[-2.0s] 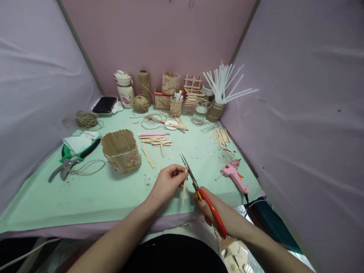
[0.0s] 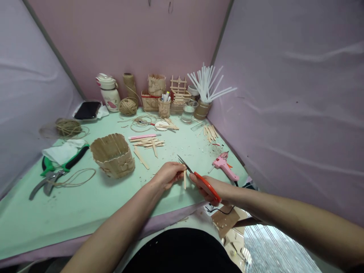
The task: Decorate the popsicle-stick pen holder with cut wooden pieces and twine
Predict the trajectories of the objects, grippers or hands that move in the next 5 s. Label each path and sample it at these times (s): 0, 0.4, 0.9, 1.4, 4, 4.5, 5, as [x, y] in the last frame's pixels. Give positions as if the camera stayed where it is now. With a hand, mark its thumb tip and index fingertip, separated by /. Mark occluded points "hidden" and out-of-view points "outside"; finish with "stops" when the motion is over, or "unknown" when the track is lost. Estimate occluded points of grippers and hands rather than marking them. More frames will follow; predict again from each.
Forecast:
red and yellow scissors: [199, 180] [199, 182] [218, 183] [224, 183] hidden hidden [214, 187]
narrow popsicle stick: [185, 179] [185, 183] [171, 157] hidden [187, 154] stops
left hand: [189, 167]/[186, 170] [189, 169]/[185, 172] [179, 141]/[177, 143] [193, 138]/[193, 139] [191, 169]/[192, 168] [195, 179]/[191, 167] [192, 166]/[192, 169]
right hand: [189, 176]/[202, 188] [188, 179]/[202, 191] [215, 176]/[213, 193] [225, 179]/[218, 194] unknown

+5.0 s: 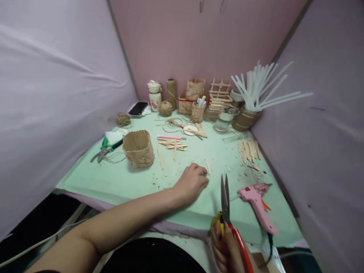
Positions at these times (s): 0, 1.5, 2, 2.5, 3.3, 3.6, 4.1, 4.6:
red and yellow scissors: [226, 223] hidden hidden [229, 221] [223, 160] [222, 148] [236, 170] [207, 227]
popsicle stick: hidden [201, 131] [201, 126] [200, 152] hidden hidden [180, 179] [186, 209]
left hand: [208, 183]/[208, 186] [199, 131]/[202, 129] [202, 117]/[205, 117] [211, 147]/[210, 148] unknown

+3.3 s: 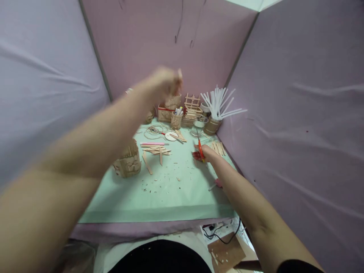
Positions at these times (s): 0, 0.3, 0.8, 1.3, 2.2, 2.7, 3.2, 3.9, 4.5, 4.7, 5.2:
red and yellow scissors: [203, 159] [200, 150] [214, 163] [200, 211] [198, 210] [201, 207] [203, 207] [202, 209] [213, 201] [215, 199] [225, 197]
popsicle stick: hidden hidden [174, 178] [182, 202] [185, 206] [187, 204] [189, 204] [181, 206] [177, 191] [187, 186] [197, 205]

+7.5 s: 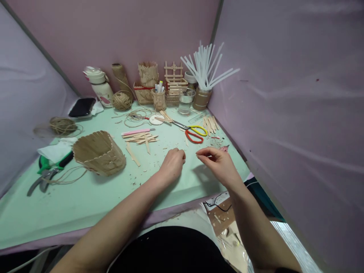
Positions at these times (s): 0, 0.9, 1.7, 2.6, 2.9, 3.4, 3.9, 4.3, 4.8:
pink hot glue gun: [225, 150] [225, 150] [225, 150] [225, 150] [225, 150] [221, 155] [218, 158] [207, 158] [185, 168]
small cut wooden piece: [197, 154] [164, 157] [165, 157] [164, 159] [173, 158] hidden hidden hidden hidden
left hand: [184, 160]/[186, 162] [164, 157]/[160, 153] [165, 158]/[161, 153] [164, 159]/[160, 155] [163, 156]/[159, 155] [162, 154]/[160, 154] [161, 153]/[159, 151] [159, 153]/[158, 150] [158, 153]/[155, 150]
right hand: [198, 155]/[196, 155] [165, 156]/[165, 156] [164, 156]/[164, 156] [162, 157]/[164, 157] [172, 156]/[173, 156] [201, 152]/[199, 148] [216, 164]/[224, 161] [209, 164]/[202, 162] [189, 171]/[182, 175]

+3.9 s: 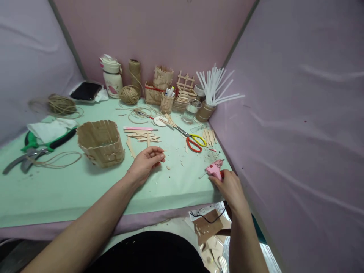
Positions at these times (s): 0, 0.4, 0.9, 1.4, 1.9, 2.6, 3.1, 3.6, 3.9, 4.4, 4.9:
pink hot glue gun: [215, 170] [211, 168] [191, 173] [189, 174] [189, 174] [189, 173] [190, 174] [189, 174] [198, 175] [217, 169] [217, 174]
right hand: [212, 175]/[218, 174] [210, 173]/[201, 171] [192, 177]/[182, 180] [192, 177]/[181, 183] [192, 177]/[182, 183] [192, 177]/[183, 184] [192, 178]/[183, 185] [192, 179]/[183, 185] [200, 180]/[195, 183] [215, 170]/[219, 166] [184, 164]/[182, 166]

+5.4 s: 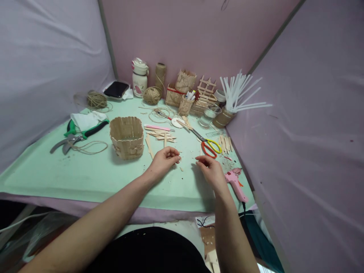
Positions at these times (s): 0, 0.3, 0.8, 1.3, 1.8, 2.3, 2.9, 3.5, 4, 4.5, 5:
small cut wooden piece: [180, 155] [180, 155] [179, 156] [179, 157] [179, 158] [181, 162] stops
small cut wooden piece: [196, 160] [188, 159] [182, 158] [182, 159] [181, 159] [182, 163] stops
left hand: [183, 157]/[179, 155] [182, 157]/[178, 154] [181, 158]/[177, 155] [180, 159]/[178, 155] [180, 159]/[177, 155] [182, 159]/[178, 156] [181, 160]/[181, 163] stops
right hand: [197, 161]/[195, 160] [190, 158]/[188, 157] [183, 158]/[181, 158] [182, 159]/[181, 158] [182, 159]/[180, 158] [184, 159]/[183, 162] stops

